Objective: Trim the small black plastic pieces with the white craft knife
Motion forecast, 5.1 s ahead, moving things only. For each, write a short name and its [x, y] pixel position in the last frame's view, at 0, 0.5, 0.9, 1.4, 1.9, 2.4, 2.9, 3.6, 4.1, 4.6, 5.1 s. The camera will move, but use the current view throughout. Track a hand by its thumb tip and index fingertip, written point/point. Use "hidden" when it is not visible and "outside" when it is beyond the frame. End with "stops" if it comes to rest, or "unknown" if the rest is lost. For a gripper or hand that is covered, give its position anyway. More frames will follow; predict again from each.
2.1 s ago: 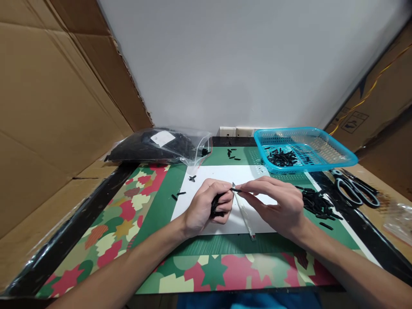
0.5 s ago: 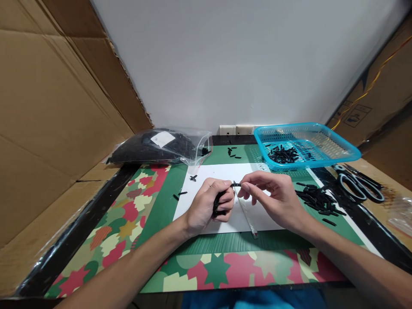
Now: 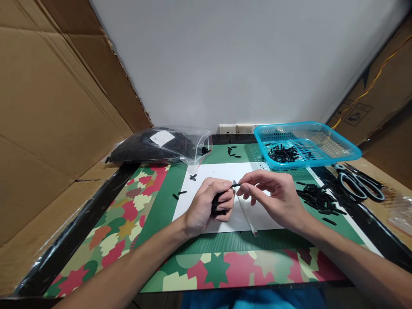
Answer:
right hand: [241, 186]/[239, 189] [240, 187]/[239, 191] [239, 189]/[239, 190] [239, 190]/[240, 189] [240, 190]/[240, 189] [239, 192]/[236, 191] [237, 196]/[236, 196] [240, 191]/[239, 192] [240, 189]/[238, 192] [243, 192]/[241, 200] [244, 193]/[241, 199]

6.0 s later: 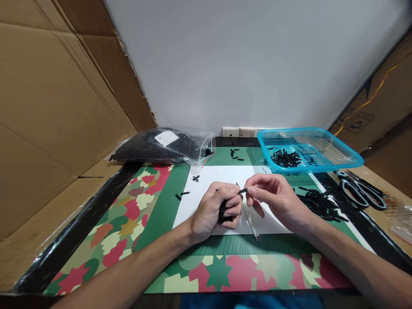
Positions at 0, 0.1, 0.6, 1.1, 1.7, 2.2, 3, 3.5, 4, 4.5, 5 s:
handful of small black plastic pieces: [223, 212] [223, 211] [221, 205] [225, 204] [231, 208] [225, 210] stops
small black plastic piece: [243, 191] [253, 177] [272, 166] hidden hidden hidden hidden hidden hidden hidden hidden
small black plastic piece: hidden hidden hidden hidden [238, 201] [242, 193] [243, 192] [242, 191] stops
left hand: [243, 190]/[226, 207] [241, 186]/[226, 206] [234, 177]/[224, 201] [235, 184]/[227, 199] [241, 186]/[236, 201] [244, 181]/[231, 207] [245, 184]/[230, 203] [244, 182]/[230, 202] stops
right hand: [247, 188]/[246, 193] [257, 176]/[256, 181] [275, 163]/[276, 167] [291, 153]/[291, 155] [248, 202]/[239, 207] [245, 196]/[246, 194] [243, 198]/[246, 197] [246, 194]/[244, 197] [247, 191]/[246, 194] [248, 189]/[248, 196] [248, 186]/[248, 196]

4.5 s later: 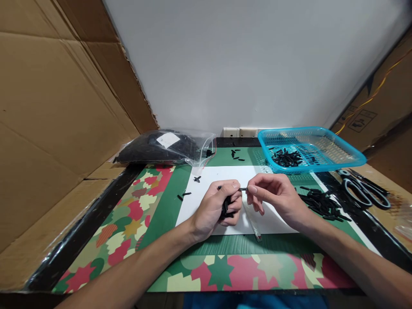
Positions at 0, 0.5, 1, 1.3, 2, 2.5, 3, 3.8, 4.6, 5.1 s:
small black plastic piece: [243, 189] [244, 188] [245, 191] [246, 189] [245, 191] [248, 195] [252, 206] [252, 208] [253, 210] [252, 202]
left hand: [243, 182]/[231, 200] [242, 182]/[231, 201] [243, 181]/[234, 202] [243, 183]/[232, 203] [246, 187]/[231, 203] [254, 192]/[238, 207] [256, 198]/[238, 212] [254, 199]/[239, 214] [253, 201]/[239, 216] [252, 194]/[235, 210]
right hand: [248, 189]/[248, 196] [249, 186]/[249, 196] [249, 189]/[252, 198] [248, 191]/[253, 196] [248, 189]/[253, 200] [247, 196]/[250, 201] [251, 204]/[254, 214] [254, 206]/[256, 217] [250, 216]/[252, 222] [256, 203]/[250, 209]

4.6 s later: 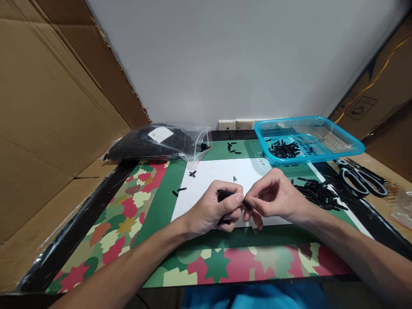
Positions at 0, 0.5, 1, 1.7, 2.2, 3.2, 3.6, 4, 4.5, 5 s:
handful of small black plastic pieces: [224, 199] [221, 200] [218, 207] [220, 208] [220, 208] [220, 197] [214, 194] [223, 203] [227, 210] [221, 204]
small black plastic piece: [247, 204] [246, 196] [242, 194] [242, 193] [242, 192] [251, 173] hidden hidden hidden hidden
left hand: [247, 195]/[234, 211] [245, 189]/[229, 205] [244, 189]/[227, 203] [244, 188]/[228, 204] [244, 187]/[227, 205] [232, 174]/[226, 195] [219, 174]/[221, 189] [227, 175]/[231, 202] [238, 173]/[234, 204] [237, 172]/[227, 200]
right hand: [244, 211]/[247, 217] [250, 198]/[245, 204] [248, 199]/[247, 201] [249, 196]/[246, 200] [247, 191]/[245, 200] [251, 173]/[251, 184] [278, 150]/[278, 153] [240, 184]/[234, 181] [233, 193]/[233, 197] [237, 184]/[239, 185]

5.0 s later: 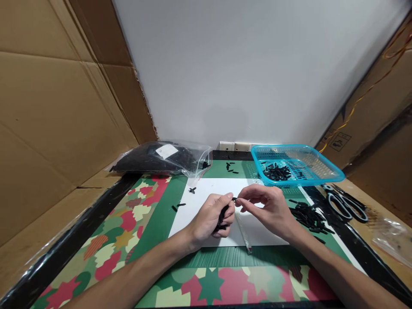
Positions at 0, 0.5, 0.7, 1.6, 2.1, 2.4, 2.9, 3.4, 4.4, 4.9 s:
small black plastic piece: [235, 199] [235, 199] [237, 199] [236, 199] [236, 199] [236, 199] [236, 200] [237, 201] [237, 201] [282, 152]
right hand: [237, 201]/[238, 203] [237, 204]/[235, 200] [238, 204]/[235, 202] [239, 204]/[238, 204] [238, 203]/[238, 206] [239, 203]/[239, 207] [238, 204]/[239, 210] [241, 202]/[239, 209] [241, 200]/[244, 214] [277, 163]/[278, 165]

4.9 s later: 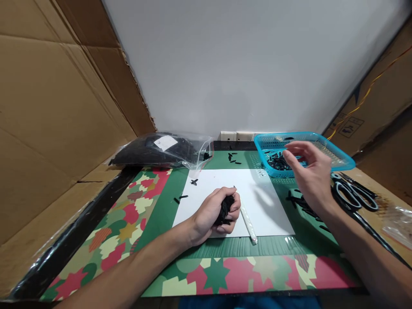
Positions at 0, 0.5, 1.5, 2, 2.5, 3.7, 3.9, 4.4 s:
right hand: [283, 152]/[283, 154] [239, 200]/[238, 204] [241, 193]/[242, 197] [243, 193]/[243, 194] [243, 195]/[243, 200] [245, 192]/[245, 202] stops

